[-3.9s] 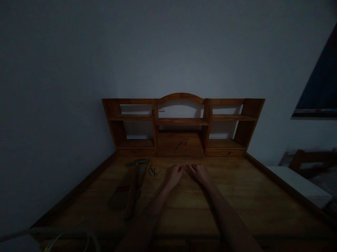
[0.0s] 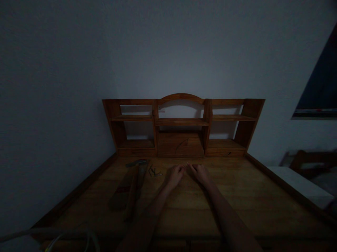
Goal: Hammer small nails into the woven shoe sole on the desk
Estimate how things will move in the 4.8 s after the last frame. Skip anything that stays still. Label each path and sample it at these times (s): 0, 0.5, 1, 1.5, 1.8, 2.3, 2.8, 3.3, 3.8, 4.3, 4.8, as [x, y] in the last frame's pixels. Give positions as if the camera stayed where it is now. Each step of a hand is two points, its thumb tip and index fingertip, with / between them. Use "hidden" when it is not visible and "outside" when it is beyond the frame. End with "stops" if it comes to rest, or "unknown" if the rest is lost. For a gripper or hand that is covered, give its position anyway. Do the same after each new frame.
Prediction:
left hand: [184, 168]/[186, 170] [183, 167]/[186, 170] [185, 166]/[186, 171] [186, 166]/[187, 173] [187, 167]/[187, 175] [186, 166]/[187, 177] [187, 167]/[188, 176] [187, 167]/[187, 180] [187, 166]/[187, 173] stops

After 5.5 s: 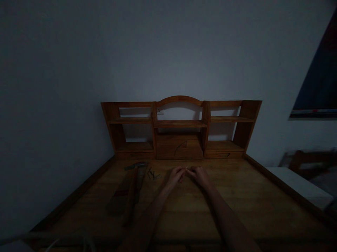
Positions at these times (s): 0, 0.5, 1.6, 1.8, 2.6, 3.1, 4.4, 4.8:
right hand: [187, 171]/[189, 174] [187, 172]/[190, 175] [193, 166]/[193, 166] [194, 167]/[192, 166] [194, 166]/[192, 164] [193, 168]/[191, 166] [194, 168]/[194, 169] [194, 168]/[194, 168]

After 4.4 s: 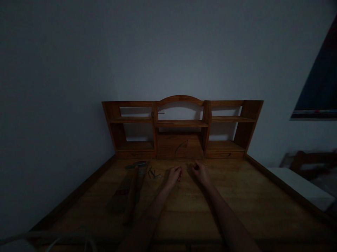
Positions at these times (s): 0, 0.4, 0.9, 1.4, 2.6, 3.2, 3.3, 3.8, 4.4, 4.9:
left hand: [181, 168]/[182, 173] [180, 168]/[181, 173] [170, 165]/[168, 169] unknown

